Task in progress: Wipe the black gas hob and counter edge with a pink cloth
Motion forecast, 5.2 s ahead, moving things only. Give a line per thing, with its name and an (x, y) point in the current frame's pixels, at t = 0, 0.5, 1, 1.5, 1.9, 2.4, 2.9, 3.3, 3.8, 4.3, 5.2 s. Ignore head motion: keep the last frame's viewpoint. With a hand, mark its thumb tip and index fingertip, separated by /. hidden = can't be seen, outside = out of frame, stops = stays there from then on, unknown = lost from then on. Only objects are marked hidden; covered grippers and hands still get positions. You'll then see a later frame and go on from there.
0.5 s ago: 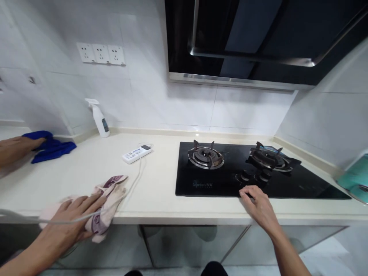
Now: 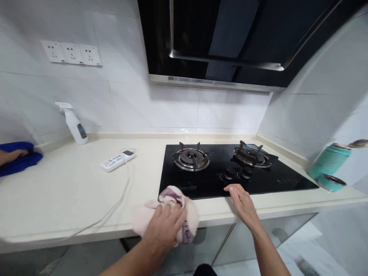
pink cloth with purple trim: (170, 215) (218, 211) (197, 218) (212, 186) (227, 199) (288, 194) (285, 206) (216, 222) (175, 250) (290, 211) (222, 206)
left hand: (176, 237)/(185, 210) (230, 228)/(232, 215) (147, 199)/(148, 189) (144, 199)/(143, 192) (143, 202)/(142, 192) (143, 201)/(142, 192) (146, 199)/(146, 192) stops
right hand: (231, 189)/(224, 191) (246, 200)/(238, 196) (183, 220)/(183, 206) (203, 177)/(206, 167) (225, 196)/(223, 187) (284, 186)/(287, 179) (289, 201)/(314, 200) (217, 214)/(235, 208) (170, 252)/(177, 224) (290, 186)/(286, 177) (211, 201)/(212, 195)

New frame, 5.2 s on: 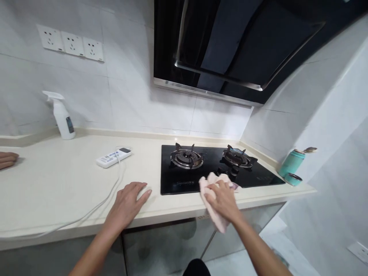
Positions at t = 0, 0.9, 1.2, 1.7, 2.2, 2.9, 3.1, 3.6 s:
pink cloth with purple trim: (217, 197) (223, 202) (238, 192) (212, 197) (140, 216) (228, 199) (260, 207) (244, 188)
left hand: (149, 191)/(148, 187) (142, 186)/(143, 186) (143, 187)/(145, 188) (145, 188)/(146, 185) (130, 181)/(134, 178) (141, 186)/(140, 185) (142, 187)/(141, 185) (141, 190)/(140, 189)
right hand: (207, 194)/(207, 189) (221, 198)/(222, 198) (242, 183)/(242, 181) (202, 182)/(202, 184) (117, 243)/(122, 222) (233, 211)/(225, 198) (264, 202)/(257, 194) (240, 187)/(239, 180)

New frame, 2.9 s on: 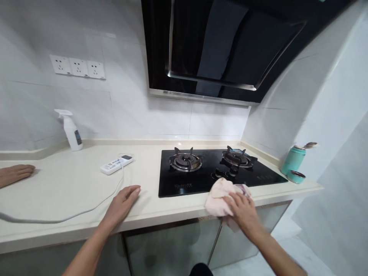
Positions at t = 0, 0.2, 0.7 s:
pink cloth with purple trim: (227, 200) (259, 207) (243, 188)
right hand: (232, 211)/(224, 199) (263, 201)/(256, 193) (239, 187)/(239, 181)

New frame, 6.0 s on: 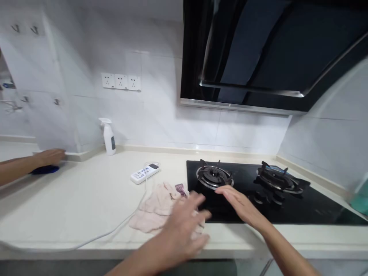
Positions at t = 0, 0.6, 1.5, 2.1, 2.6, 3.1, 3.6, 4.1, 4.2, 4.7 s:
pink cloth with purple trim: (163, 209) (194, 243) (221, 225) (123, 226) (57, 233) (51, 238) (141, 246) (241, 255) (235, 258) (83, 246)
left hand: (196, 229)/(193, 209) (188, 234)/(187, 233) (252, 266)/(242, 235) (138, 229)/(142, 209) (64, 243)/(72, 221) (45, 248)/(58, 225) (137, 250)/(150, 235) (250, 254)/(254, 242) (241, 257)/(247, 245) (71, 252)/(87, 232)
right hand: (224, 193)/(214, 196) (261, 215)/(259, 217) (265, 219)/(261, 216) (266, 220)/(262, 217) (266, 221)/(262, 218) (265, 221)/(263, 217) (265, 220)/(262, 217) (267, 221)/(263, 218) stops

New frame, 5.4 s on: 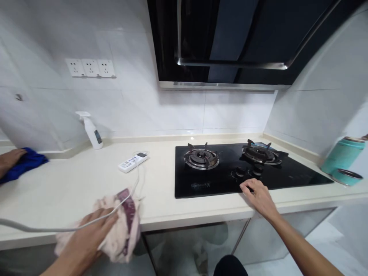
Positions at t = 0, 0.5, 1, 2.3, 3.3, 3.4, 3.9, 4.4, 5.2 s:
pink cloth with purple trim: (112, 226) (215, 214) (231, 211) (173, 224) (275, 207) (292, 205) (348, 244) (305, 228) (246, 205)
left hand: (98, 241)/(119, 218) (222, 214)/(226, 205) (234, 228)/(238, 201) (171, 168)/(172, 170) (170, 168)/(170, 169) (170, 168)/(170, 169) (170, 167)/(169, 169) (170, 167)/(170, 169) (171, 170)/(172, 172)
right hand: (242, 186)/(241, 190) (243, 183)/(241, 186) (229, 221)/(229, 195) (150, 258)/(155, 233) (269, 217)/(266, 214) (289, 216)/(284, 210) (356, 212)/(360, 209) unknown

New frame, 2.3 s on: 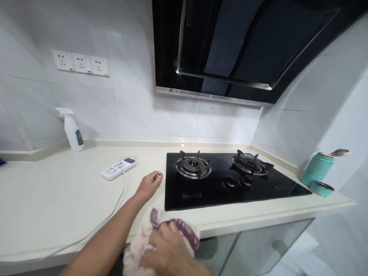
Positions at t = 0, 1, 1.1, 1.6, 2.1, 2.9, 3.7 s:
pink cloth with purple trim: (162, 242) (265, 219) (280, 217) (331, 255) (294, 240) (239, 217) (226, 167)
right hand: outside/(140, 255) (260, 229)/(257, 227) (278, 228)/(273, 221) (336, 222)/(338, 220) unknown

